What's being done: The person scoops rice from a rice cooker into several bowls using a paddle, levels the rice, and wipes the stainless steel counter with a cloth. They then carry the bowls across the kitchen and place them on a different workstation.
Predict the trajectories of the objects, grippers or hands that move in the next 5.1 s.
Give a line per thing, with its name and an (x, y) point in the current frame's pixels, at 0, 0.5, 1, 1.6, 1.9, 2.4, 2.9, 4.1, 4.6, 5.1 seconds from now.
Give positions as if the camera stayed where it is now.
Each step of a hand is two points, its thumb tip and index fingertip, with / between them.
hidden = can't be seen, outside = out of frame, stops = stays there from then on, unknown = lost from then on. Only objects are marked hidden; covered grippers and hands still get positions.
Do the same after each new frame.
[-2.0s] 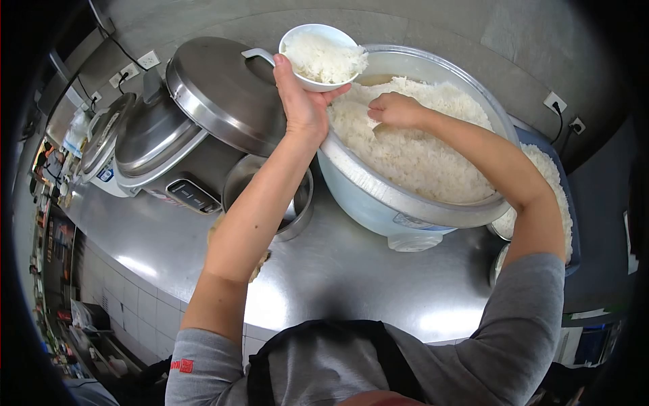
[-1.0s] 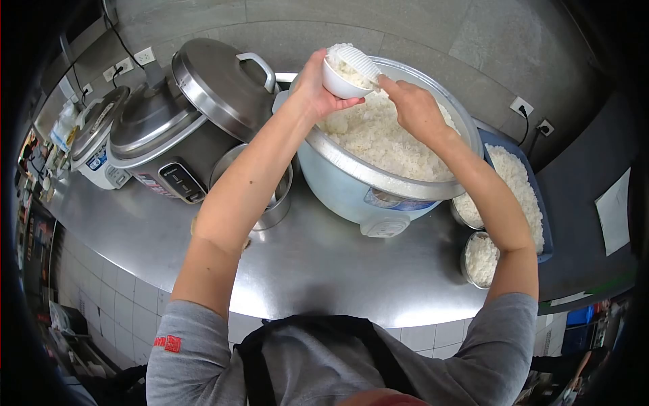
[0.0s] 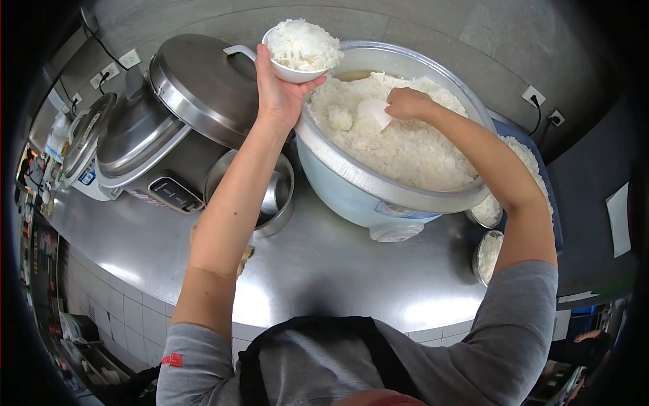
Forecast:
white ceramic bowl: (300, 52) (295, 53) (329, 56) (334, 49) (347, 59) (354, 81) (348, 68) (342, 57) (323, 70) (268, 72)
white ribbed rice paddle: (376, 113) (376, 119) (359, 38) (416, 29) (384, 49) (385, 45) (373, 55) (396, 45) (357, 67) (345, 63)
left hand: (256, 44)/(293, 39) (257, 41)/(295, 37) (293, 35)/(327, 39) (293, 35)/(336, 30) (312, 39)/(348, 39) (329, 43)/(359, 55) (310, 43)/(350, 51) (298, 42)/(332, 38) (272, 53)/(323, 47) (217, 86)/(254, 57)
right hand: (392, 110)/(397, 109) (391, 115)/(394, 125) (402, 74)/(387, 48) (440, 81)/(427, 62) (410, 92)/(396, 71) (456, 82)/(423, 54) (433, 89)/(404, 64) (432, 122)/(411, 75) (413, 126)/(392, 89) (378, 136)/(362, 94)

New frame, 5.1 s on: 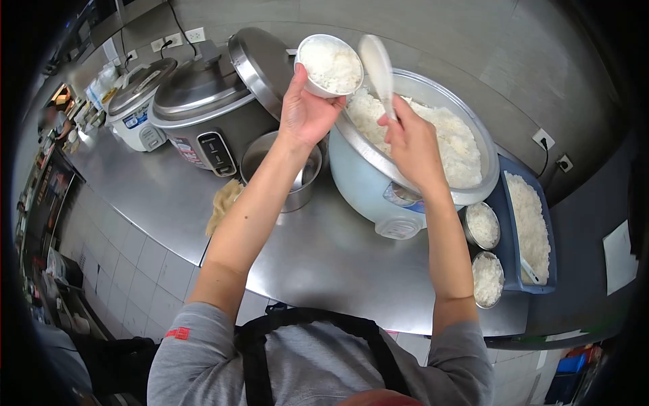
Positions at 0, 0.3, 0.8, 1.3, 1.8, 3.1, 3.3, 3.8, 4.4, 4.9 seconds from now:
white ceramic bowl: (330, 67) (305, 70) (217, 99) (185, 140) (169, 164) (77, 188) (80, 180) (90, 162) (89, 154) (89, 154)
white ribbed rice paddle: (379, 71) (337, 63) (187, 73) (173, 146) (178, 155) (91, 155) (95, 159) (108, 152) (104, 160) (104, 168)
left hand: (298, 64)/(321, 56) (307, 88)/(280, 60) (223, 121)/(198, 92) (149, 141)/(180, 125) (134, 172)/(165, 151) (71, 192)/(78, 185) (75, 184)/(81, 180) (84, 165)/(88, 165) (79, 143)/(78, 135) (83, 153)/(85, 154)
right hand: (393, 122)/(387, 93) (335, 116)/(337, 80) (230, 60)/(209, 58) (225, 155)/(178, 144) (208, 172)/(180, 155) (97, 164)/(94, 157) (100, 165)/(98, 160) (107, 164)/(109, 157) (99, 173)/(103, 165) (99, 181)/(103, 175)

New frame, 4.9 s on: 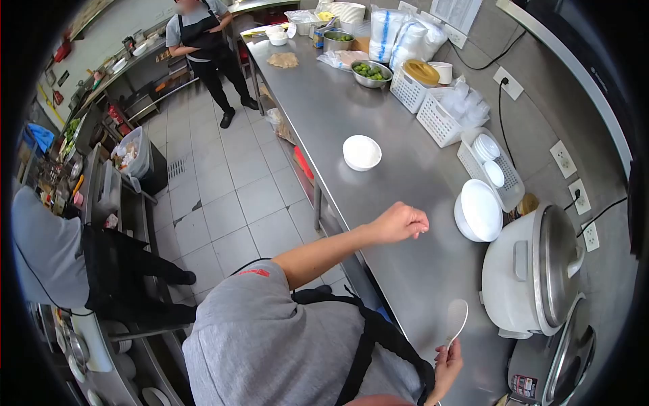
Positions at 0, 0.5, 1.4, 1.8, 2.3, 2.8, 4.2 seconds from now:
white ribbed rice paddle: (457, 322) (471, 394) outside outside outside outside outside
left hand: (424, 227)/(424, 228) (312, 221)/(298, 218) outside outside outside outside outside
right hand: (444, 347)/(451, 336) outside/(464, 403) outside outside outside outside outside

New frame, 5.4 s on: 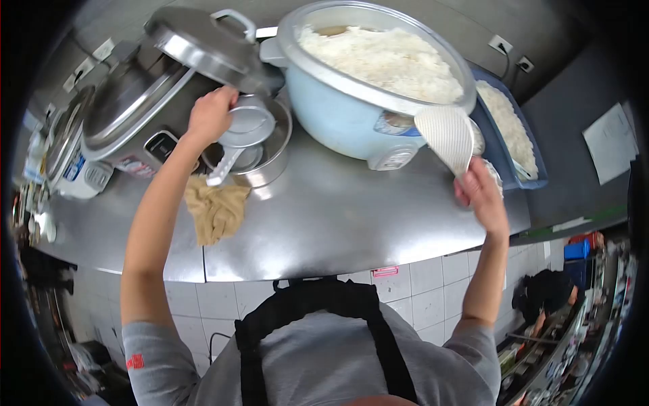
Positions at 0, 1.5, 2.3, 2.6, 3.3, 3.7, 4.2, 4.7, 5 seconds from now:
white ribbed rice paddle: (448, 139) (418, 58) (428, 64) (423, 55) (407, 32) (396, 17) (400, 41) (403, 61) (405, 60)
small metal bowl: (246, 122) (370, 27) (386, 40) (374, 32) (380, 26) (369, 29) (350, 21) stops
white plastic rice scoop: (225, 164) (245, 149) (245, 149) (245, 149) (245, 149) (245, 149) (245, 149) (245, 149) hidden
left hand: (225, 110)/(230, 101) (350, 15)/(343, 12) (375, 20)/(364, 12) (349, 14)/(349, 11) (357, 11)/(358, 29) (350, 6)/(352, 21) (328, 12)/(317, 7) stops
right hand: (463, 172)/(456, 166) (432, 55)/(437, 60) (437, 69)/(446, 75) (436, 73)/(446, 79) (422, 18)/(421, 17) (437, 29)/(424, 18) (413, 49)/(417, 50) (413, 59)/(425, 65) (415, 61)/(428, 66)

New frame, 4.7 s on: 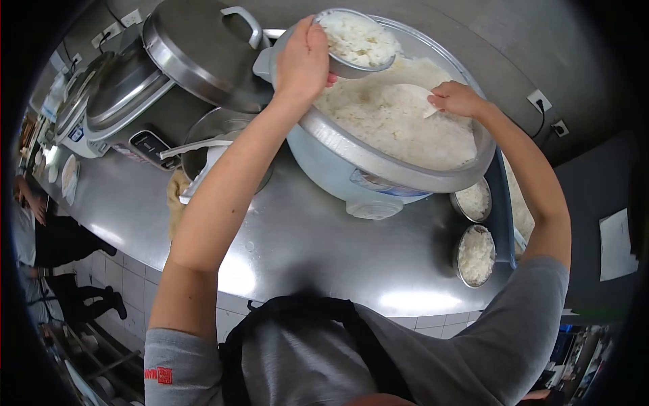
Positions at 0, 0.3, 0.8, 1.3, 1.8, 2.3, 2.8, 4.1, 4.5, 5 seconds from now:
white ribbed rice paddle: (418, 99) (419, 99) (436, 51) (386, 46) (390, 36) (386, 41) (382, 42) (335, 12) outside outside
small metal bowl: (353, 44) (351, 44) (354, 48) (364, 55) (369, 46) (371, 60) (356, 43) (277, 45) (113, 175) (61, 204)
steel rice cooker lid: (206, 53) (206, 53) (206, 53) (206, 53) (206, 53) (206, 53) (206, 53) (206, 53) (206, 53) (246, 35)
left hand: (317, 28)/(321, 24) (315, 25)/(319, 22) (331, 27)/(335, 27) (347, 26)/(349, 29) (337, 23)/(342, 21) (337, 30)/(348, 35) (322, 22)/(330, 18) (217, 41)/(232, 26) (83, 192)/(92, 167) (48, 221)/(52, 205)
right hand: (430, 99)/(443, 109) (432, 103)/(445, 112) (456, 64)/(454, 76) (431, 95)/(411, 68) (425, 79)/(411, 54) (458, 72)/(420, 42) (443, 75)/(413, 54) (370, 63)/(356, 31) (245, 5)/(253, 10) (267, 24)/(275, 25)

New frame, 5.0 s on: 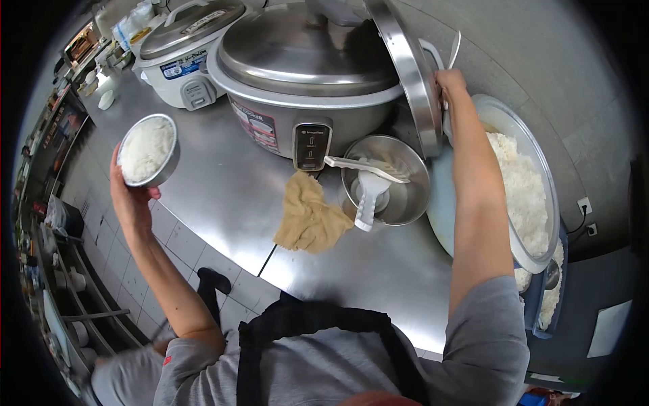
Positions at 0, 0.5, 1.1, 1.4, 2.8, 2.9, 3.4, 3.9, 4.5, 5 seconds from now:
white ribbed rice paddle: (454, 50) (503, 83) (560, 141) (553, 138) (219, 188) (218, 175) (364, 194) (383, 180) stops
small metal bowl: (149, 150) (150, 138) (126, 156) (133, 179) (212, 174) (213, 176) (170, 153) (168, 136) stops
tan cloth: (309, 216) (309, 216) (309, 216) (309, 216) (309, 216) (309, 216) (309, 216) (332, 207) (404, 324) (407, 243)
steel rice cooker lid: (414, 73) (502, 69) (519, 173) (512, 175) (432, 133) stops
left hand: (115, 163)/(125, 141) (120, 149)/(131, 132) (98, 170)/(103, 152) (100, 190)/(107, 171) (186, 173)/(194, 160) (188, 177)/(195, 162) (150, 153)/(157, 146) (144, 147)/(149, 144) (133, 139)/(133, 133) (331, 220)/(346, 189)
right hand: (437, 75)/(438, 77) (500, 13)/(504, 15) (556, 166)/(563, 164) (556, 168)/(559, 160) (220, 202)/(207, 184) (216, 189)/(204, 169) (369, 204)/(376, 190) (295, 219)/(299, 201) (375, 335)/(384, 334) (391, 249)/(404, 244)

